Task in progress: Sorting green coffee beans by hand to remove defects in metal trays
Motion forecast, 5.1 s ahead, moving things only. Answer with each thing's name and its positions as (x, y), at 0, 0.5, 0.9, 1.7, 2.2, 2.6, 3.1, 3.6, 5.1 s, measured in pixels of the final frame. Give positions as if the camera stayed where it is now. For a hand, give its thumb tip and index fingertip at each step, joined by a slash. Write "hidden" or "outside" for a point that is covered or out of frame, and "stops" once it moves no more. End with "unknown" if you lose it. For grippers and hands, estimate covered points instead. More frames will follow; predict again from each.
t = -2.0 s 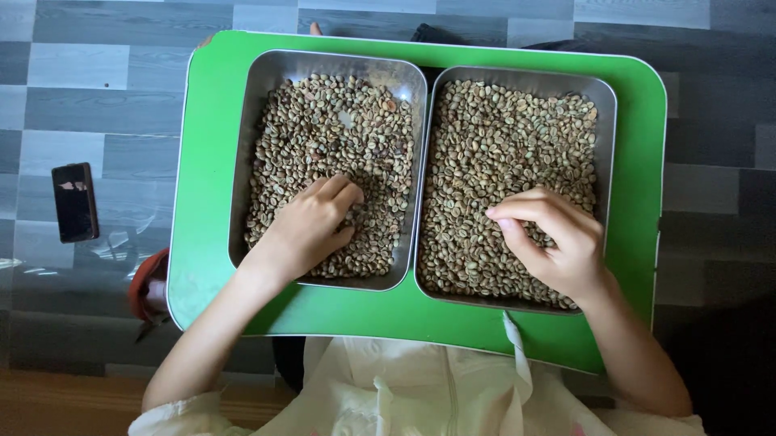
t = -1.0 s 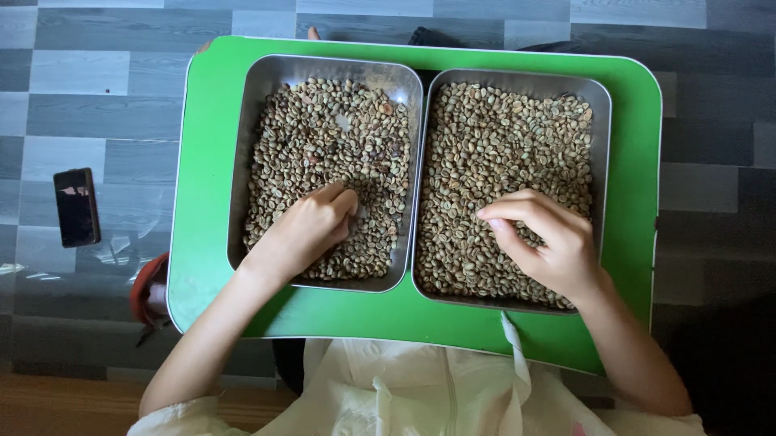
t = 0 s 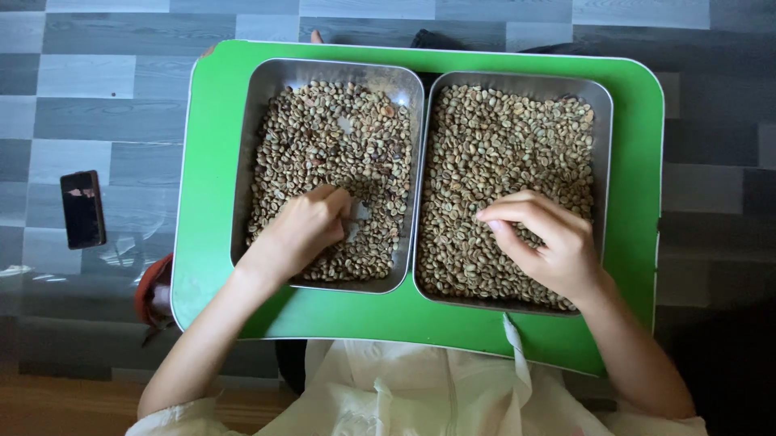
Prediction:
left hand: (334, 222)/(341, 216) (458, 228)/(472, 230) (486, 195)/(517, 194) (340, 231)/(344, 216) (338, 233)/(341, 218) (346, 237)/(344, 216) (353, 232)/(347, 223) (370, 226)/(371, 224) (322, 211)/(333, 197)
right hand: (492, 218)/(477, 217) (474, 230)/(444, 220) (518, 191)/(487, 176) (534, 196)/(513, 161) (537, 247)/(483, 183) (443, 201)/(354, 182) (439, 237)/(413, 221) (430, 249)/(415, 235) (419, 193)/(403, 166)

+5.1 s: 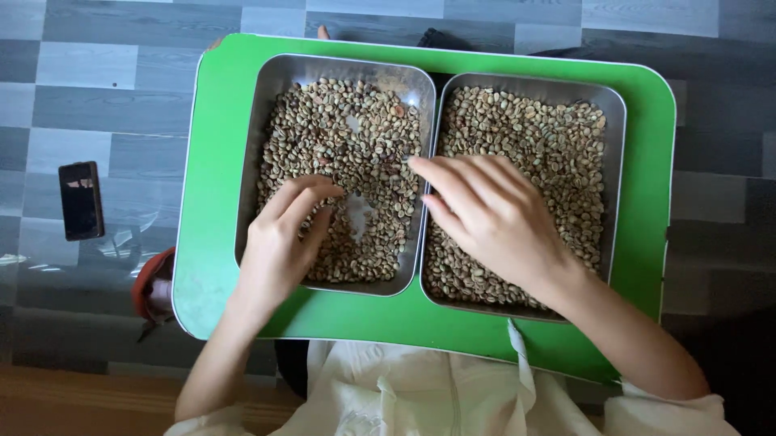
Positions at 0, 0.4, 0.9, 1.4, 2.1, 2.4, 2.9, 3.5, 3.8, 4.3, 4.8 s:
small handful of green coffee beans: hidden hidden hidden hidden hidden hidden (328, 206) (364, 235) (371, 248) (366, 256) (360, 258)
left hand: (330, 212)/(342, 197) (350, 243)/(343, 193) (339, 221)/(339, 219) (360, 199)/(363, 163) (347, 191)/(351, 182) (341, 182)/(349, 177) (312, 187)/(337, 176) (327, 212)/(387, 191) (328, 218)/(392, 200) (323, 228)/(390, 209) (315, 235)/(381, 210)
right hand: (429, 197)/(415, 169) (471, 234)/(459, 212) (471, 240)/(455, 226) (471, 237)/(456, 226) (469, 240)/(454, 231) (471, 239)/(453, 230) (470, 242)/(452, 232) (415, 244)/(398, 233) (398, 240)/(374, 235) (384, 245)/(378, 237) (381, 249)/(375, 244)

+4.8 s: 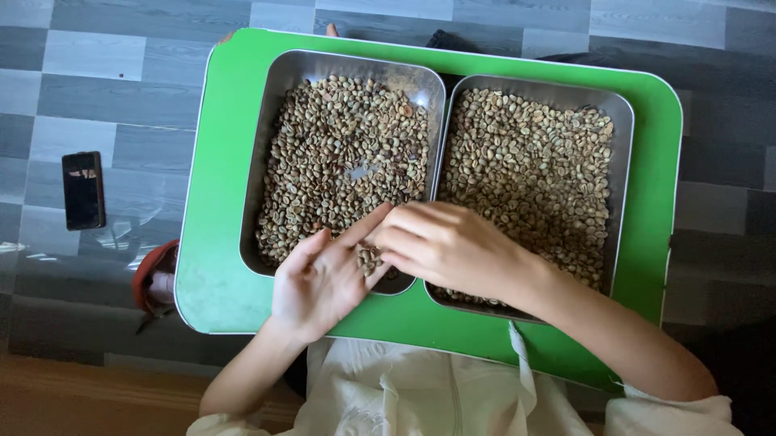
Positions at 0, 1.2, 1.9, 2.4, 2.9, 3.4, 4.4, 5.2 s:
small handful of green coffee beans: (367, 257) (372, 276) (370, 263) (377, 268) (373, 264) (363, 278) (376, 274) hidden
left hand: (324, 232)/(389, 210) (332, 236)/(387, 204) (324, 238)/(384, 204) (336, 244)/(396, 212) (333, 249)/(393, 206) (328, 261)/(386, 221) (349, 247)/(399, 212) (471, 241)/(492, 202)
right hand: (388, 249)/(382, 243) (368, 263)/(368, 254) (387, 252)/(376, 251) (383, 252)/(377, 246) (384, 260)/(384, 257) (398, 211)/(391, 204) (392, 274)/(363, 257) (481, 258)/(479, 246)

